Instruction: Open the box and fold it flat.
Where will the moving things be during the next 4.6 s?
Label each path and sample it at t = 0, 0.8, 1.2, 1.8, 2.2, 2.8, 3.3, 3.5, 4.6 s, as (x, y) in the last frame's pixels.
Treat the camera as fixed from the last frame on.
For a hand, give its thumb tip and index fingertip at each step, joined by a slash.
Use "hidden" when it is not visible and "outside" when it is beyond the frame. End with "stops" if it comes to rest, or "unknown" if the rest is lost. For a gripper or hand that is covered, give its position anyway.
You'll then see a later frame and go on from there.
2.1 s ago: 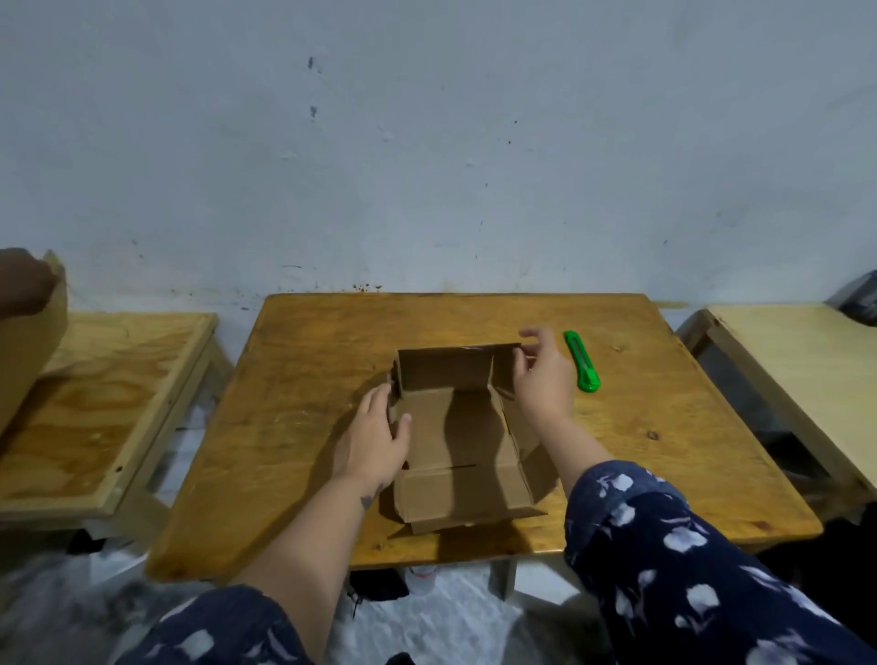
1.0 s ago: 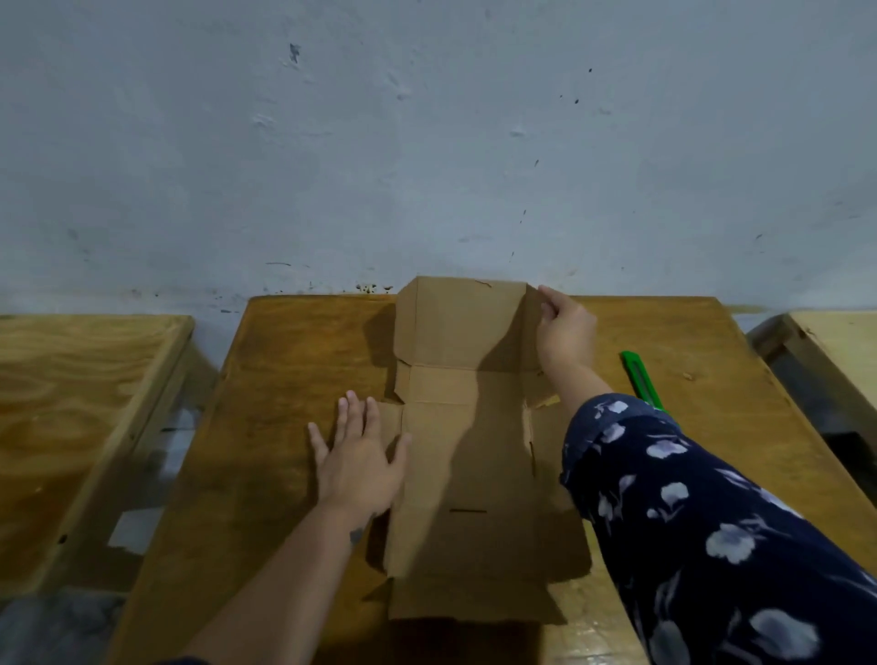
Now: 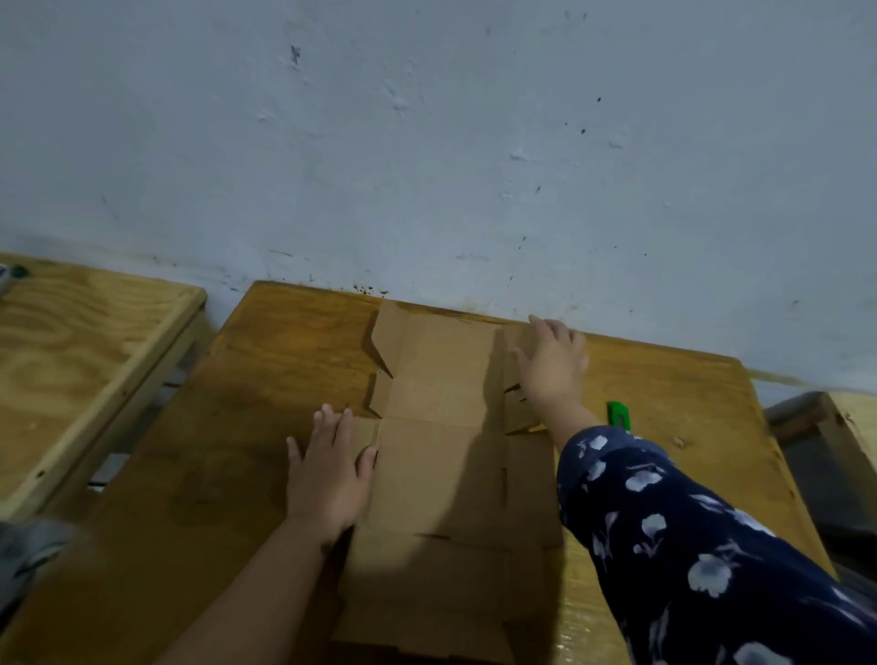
brown cardboard box: (441, 473) (416, 487) (406, 492) (418, 489) (425, 482) (425, 470) (422, 478) (425, 480) (406, 528)
left hand: (371, 436)/(343, 399) (279, 444)/(287, 403) (291, 466)/(262, 419) (395, 458)/(357, 394) (392, 460)/(354, 400) (400, 447)/(362, 398) (385, 333)/(385, 298) (391, 335)/(394, 315) (385, 488)/(388, 460)
right hand: (518, 346)/(536, 315) (397, 521)/(426, 469) (399, 517)/(429, 473) (503, 386)/(531, 358) (531, 359)/(541, 341) (548, 380)/(564, 354) (551, 414)/(568, 389) (554, 416)/(567, 392) (519, 520)/(518, 498)

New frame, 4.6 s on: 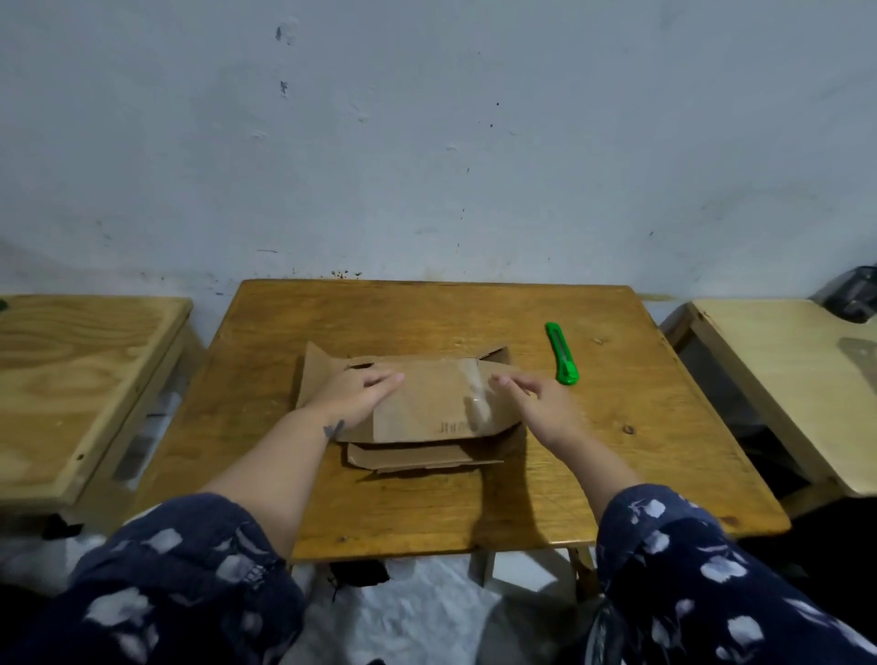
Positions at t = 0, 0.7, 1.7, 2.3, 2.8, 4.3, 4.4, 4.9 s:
brown cardboard box: (422, 407) (416, 417) (419, 407) (401, 408) (393, 408) (415, 402) (418, 402) (444, 399)
left hand: (404, 375)/(397, 373) (381, 408)/(380, 383) (403, 422)/(380, 380) (403, 422)/(380, 378) (362, 398)/(356, 367) (347, 358)/(349, 354) (356, 356)/(362, 352) (440, 375)/(409, 342)
right hand: (500, 374)/(496, 371) (498, 462)/(492, 420) (497, 381)/(511, 356) (424, 384)/(449, 354) (425, 387)/(436, 362) (456, 375)/(468, 346) (458, 375)/(470, 345) (471, 367)/(479, 344)

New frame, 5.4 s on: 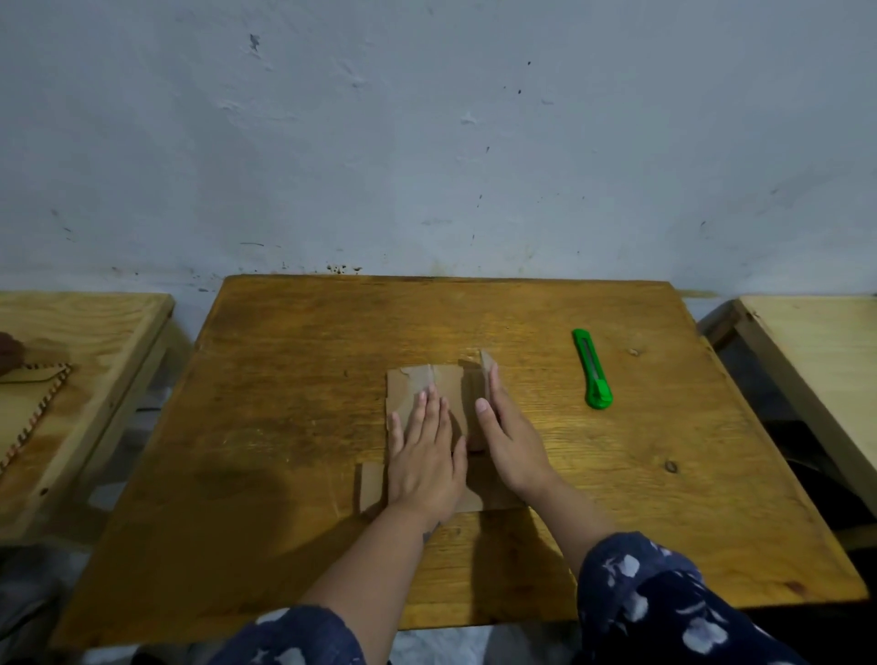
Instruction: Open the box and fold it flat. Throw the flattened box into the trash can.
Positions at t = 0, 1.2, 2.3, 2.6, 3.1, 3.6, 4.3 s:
brown cardboard box: (452, 439) (433, 436) (449, 437) (450, 435) (457, 445) (561, 544) outside
left hand: (462, 434)/(443, 389) (383, 413)/(371, 372) (451, 429)/(437, 388) (450, 425)/(438, 386) (439, 430)/(406, 401) (547, 538)/(519, 481) outside
right hand: (478, 399)/(489, 364) (463, 421)/(471, 376) (472, 422)/(465, 388) (473, 422)/(468, 381) (486, 424)/(492, 392) (593, 540)/(611, 485) outside

